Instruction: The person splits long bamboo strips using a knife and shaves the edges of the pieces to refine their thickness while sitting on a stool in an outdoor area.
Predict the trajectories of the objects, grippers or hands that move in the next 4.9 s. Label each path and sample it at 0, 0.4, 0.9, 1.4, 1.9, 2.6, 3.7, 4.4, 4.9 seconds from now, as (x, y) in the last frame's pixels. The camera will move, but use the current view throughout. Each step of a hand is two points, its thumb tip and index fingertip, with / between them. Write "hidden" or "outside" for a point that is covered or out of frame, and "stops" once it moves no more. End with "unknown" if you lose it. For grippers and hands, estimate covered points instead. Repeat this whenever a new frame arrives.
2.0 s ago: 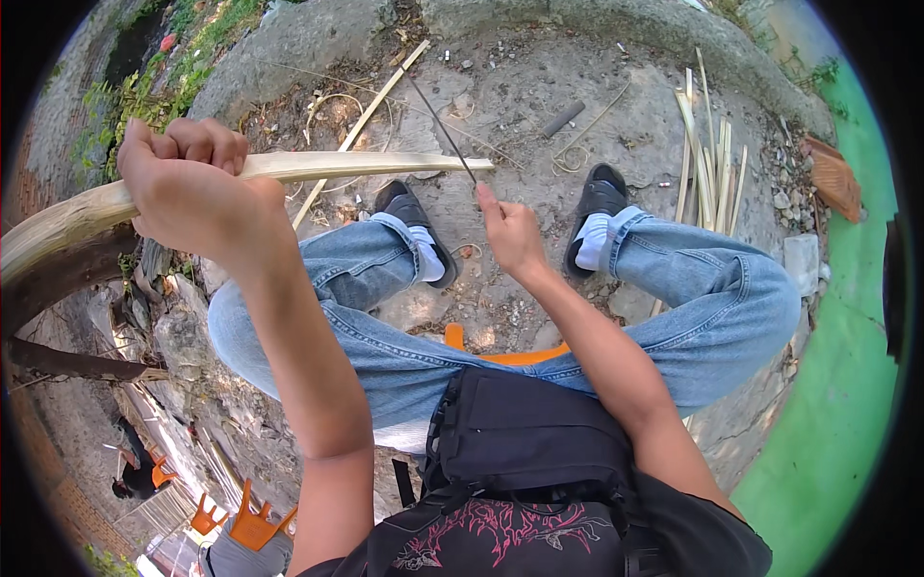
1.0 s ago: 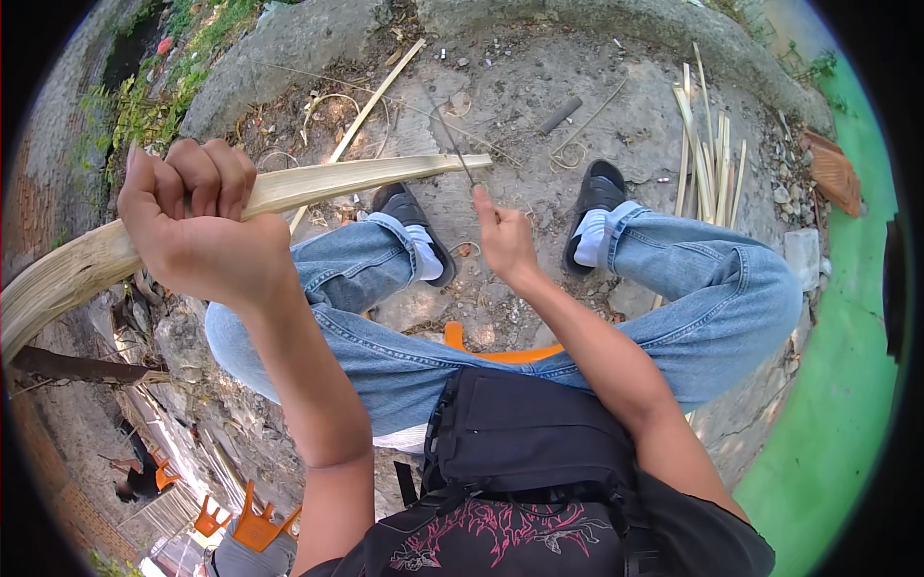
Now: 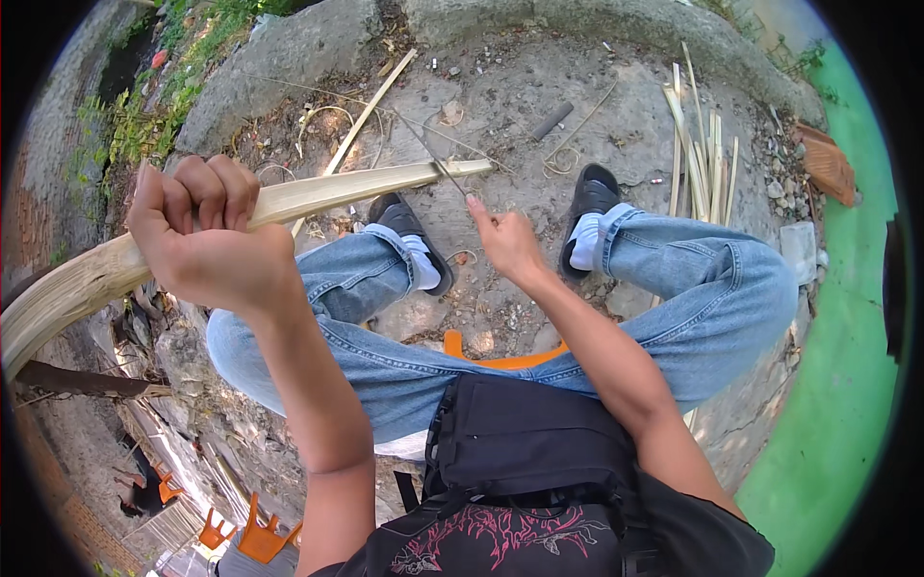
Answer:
wide split bamboo slat: (282, 202) (273, 200) (280, 197) (276, 207) (269, 203) (256, 224) (504, 181) (481, 196) (412, 175)
machete with wooden handle: (440, 166) (434, 161) (435, 160) (473, 164) (464, 174) (600, 102) (738, 205) (850, 185) hidden
left hand: (149, 169)/(177, 224) (138, 171)/(174, 223) (138, 180)/(174, 235) (140, 184)/(177, 234) (122, 195)/(155, 240) (55, 224)/(67, 256) (580, 264)/(608, 245) (562, 233)/(575, 219) (576, 213)/(538, 215)
right hand: (472, 195)/(495, 239) (479, 194)/(498, 233) (469, 196)/(488, 241) (495, 193)/(507, 238) (483, 197)/(494, 240) (576, 159)/(595, 175) (658, 300)/(690, 296) (625, 351)/(685, 353) (662, 304)/(718, 318)

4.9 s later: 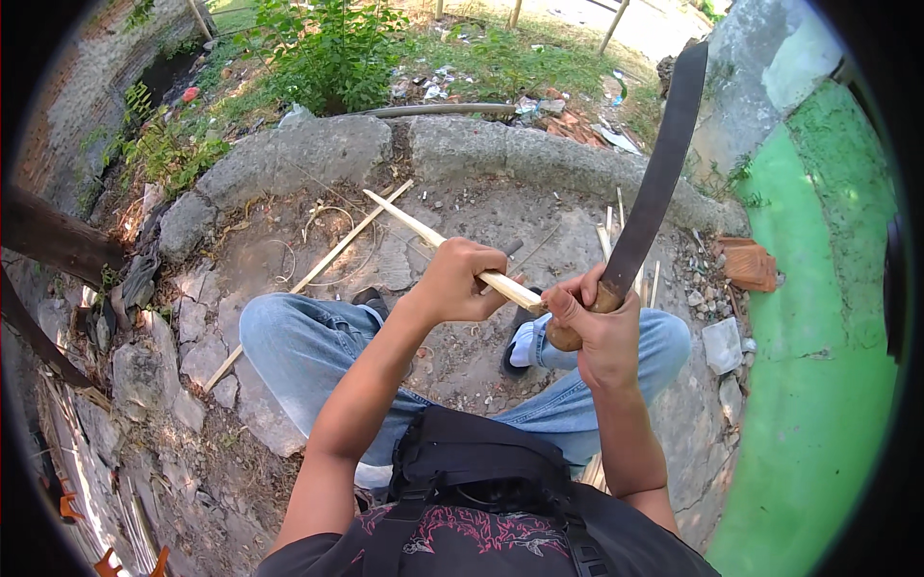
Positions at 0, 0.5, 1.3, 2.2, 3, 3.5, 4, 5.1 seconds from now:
wide split bamboo slat: (437, 241) (443, 234) (433, 179) (377, 117) (398, 134) (571, 144) (599, 163) (501, 149)
machete with wooden handle: (657, 188) (599, 185) (537, 208) (513, 198) (542, 174) (746, 114) (756, 137) (545, 181)
left hand: (513, 278)/(492, 279) (508, 279)/(483, 275) (431, 183)/(423, 190) (299, 1)/(397, 35) (422, 195)/(420, 205) (511, 210)/(502, 205) (543, 223)/(530, 216) (528, 10)/(532, 28)
right hand: (552, 289)/(586, 299) (560, 254)/(585, 263) (533, 269)/(545, 279) (505, 282)/(521, 286) (511, 267)/(525, 269) (626, 110)/(659, 142) (662, 133)/(681, 159) (502, 258)/(524, 250)

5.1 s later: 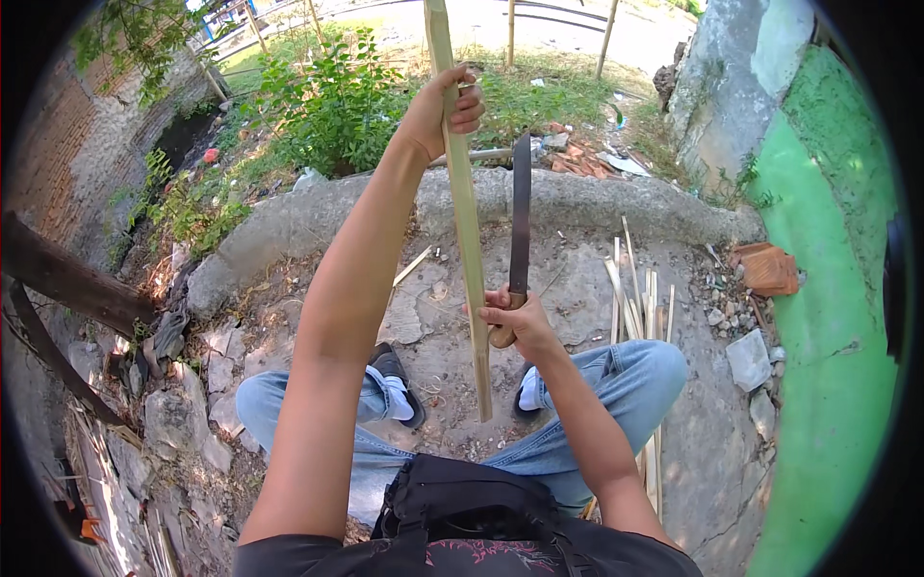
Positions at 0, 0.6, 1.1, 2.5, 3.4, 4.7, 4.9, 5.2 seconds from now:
wide split bamboo slat: (465, 209) (465, 293) (365, 319) (373, 317) (364, 320) stops
machete with wooden handle: (520, 231) (532, 230) (459, 266) (396, 314) (378, 321) (421, 306) (410, 309) (430, 308)
left hand: (467, 65)/(476, 82) (467, 398)/(442, 341) (293, 329)/(314, 339) (277, 326)/(310, 348) (264, 332)/(297, 352) (262, 332)/(296, 354) stops
right hand: (483, 311)/(506, 301) (471, 271)/(496, 271) (466, 312)/(479, 339) (432, 352)/(453, 376) (423, 353)/(446, 380) (438, 341)/(458, 370) (437, 351)/(457, 376) (448, 342)/(468, 370)

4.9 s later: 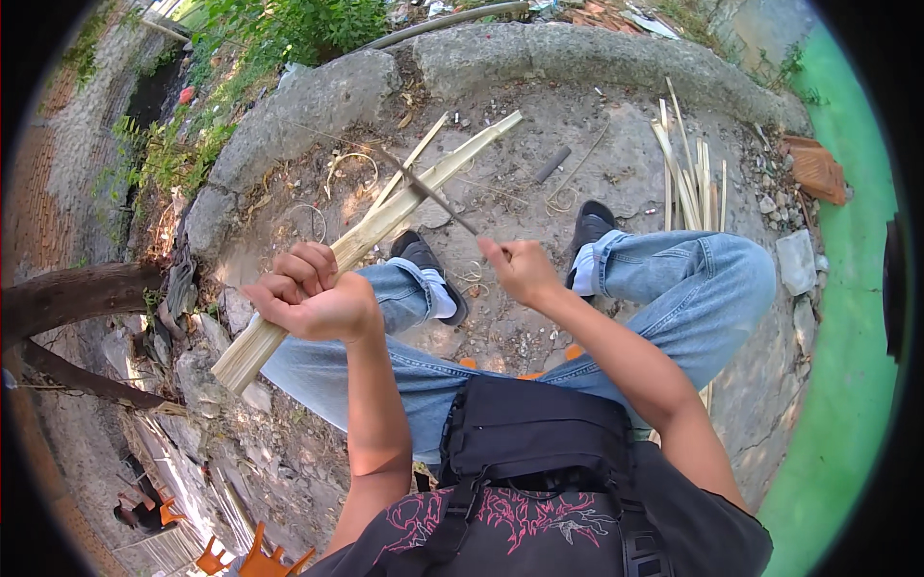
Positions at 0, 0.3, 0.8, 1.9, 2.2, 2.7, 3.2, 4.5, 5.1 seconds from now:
wide split bamboo slat: (368, 232) (370, 238) (350, 264) (332, 252) (336, 254) (343, 238) (338, 244) (316, 244) (278, 285)
machete with wooden handle: (433, 196) (459, 191) (408, 223) (415, 196) (414, 203) (475, 161) (453, 179) (518, 164) (511, 188)
left hand: (241, 289)/(292, 302) (234, 295)/(285, 309) (199, 337)/(260, 353) (176, 330)/(225, 349) (177, 333)/(226, 355) (178, 330)/(227, 350) (175, 339)/(220, 362) (184, 309)/(230, 323) (176, 303)/(206, 291)
right hand: (476, 247)/(502, 272) (488, 233)/(514, 262) (476, 247)/(501, 277) (463, 216)/(487, 245) (466, 203)/(491, 230) (488, 184)/(511, 209) (490, 196)/(507, 221) (498, 209)/(510, 205) (514, 239)/(532, 256)

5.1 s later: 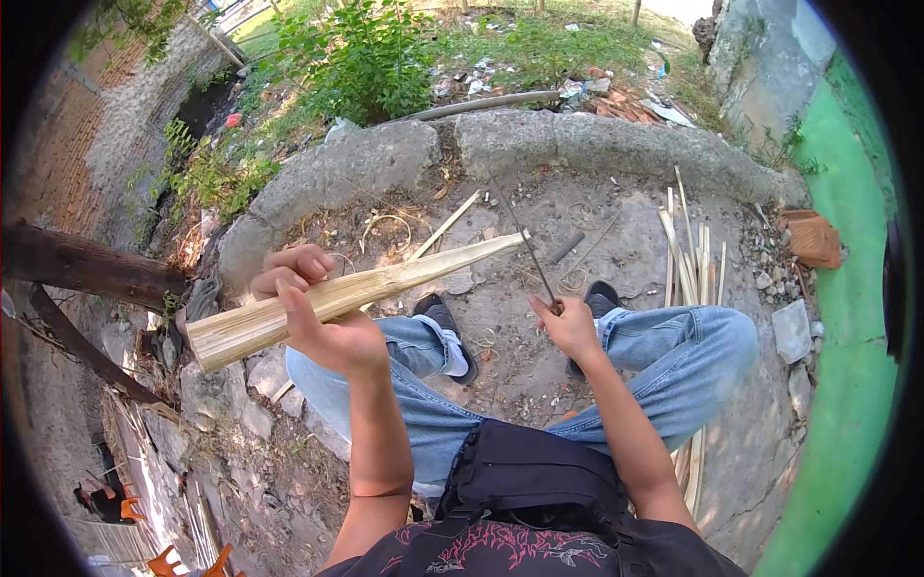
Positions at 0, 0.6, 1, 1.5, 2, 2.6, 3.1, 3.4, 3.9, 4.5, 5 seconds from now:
wide split bamboo slat: (364, 288) (369, 288) (365, 304) (373, 306) (364, 311) (354, 315) (362, 311) (369, 309) (377, 306) (374, 302) (383, 267)
machete with wooden handle: (533, 257) (526, 268) (482, 273) (472, 279) (512, 284) (507, 278) (499, 282) (463, 291) (479, 277) (497, 282) (509, 260)
left hand: (276, 280)/(297, 281) (225, 330)/(291, 296) (224, 385)/(284, 330) (234, 395)/(293, 337) (234, 398)/(290, 340) (242, 405)/(298, 344) (234, 396)/(291, 341) (236, 399)/(295, 341) (238, 398)/(299, 341) (209, 391)/(275, 332) (129, 331)/(261, 262)
right hand: (531, 301)/(544, 317) (518, 315)/(542, 327) (505, 321)/(527, 337) (505, 316)/(520, 340) (520, 339)/(537, 334) (527, 330)/(544, 330) (519, 322)/(530, 333) (511, 328)/(522, 333) (514, 325)/(523, 328) (519, 325)/(530, 331) (528, 309)/(540, 341)

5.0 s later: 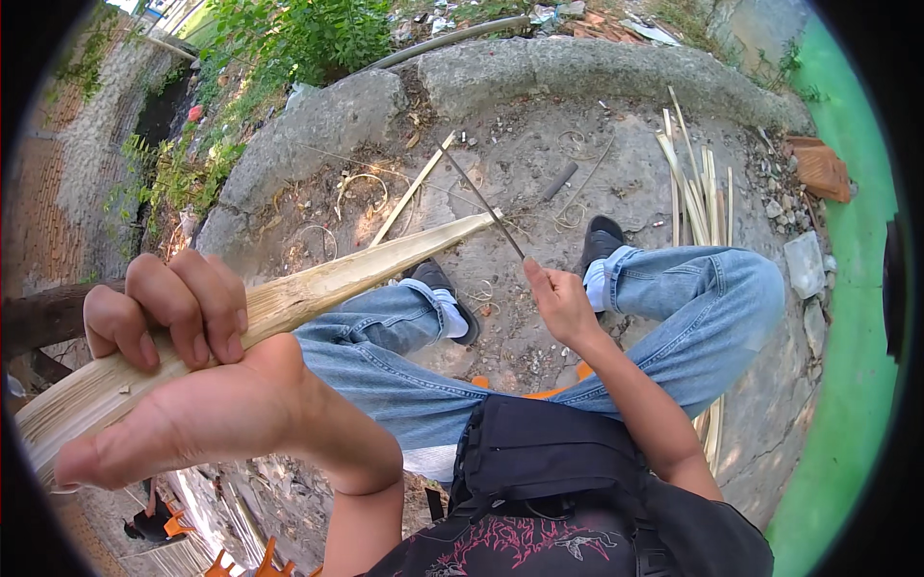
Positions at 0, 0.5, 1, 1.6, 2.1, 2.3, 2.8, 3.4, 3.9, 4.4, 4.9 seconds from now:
wide split bamboo slat: (296, 297) (330, 294) (350, 211) (307, 236) (301, 283) (310, 277) (313, 279) (324, 279) (317, 276) (297, 284) (297, 289)
machete with wooden handle: (492, 213) (477, 245) (486, 229) (480, 235) (460, 252) (469, 247) (470, 248) (476, 228) (430, 238) (462, 224) (421, 193)
right hand: (521, 269)/(540, 301) (513, 285)/(517, 320) (517, 268)/(528, 307) (513, 271)/(528, 311) (495, 288)/(511, 322) (495, 288)/(508, 320) (497, 268)/(512, 308) (496, 270)/(513, 304) (489, 268)/(506, 303) (494, 251)/(508, 284) (476, 251)/(495, 289)

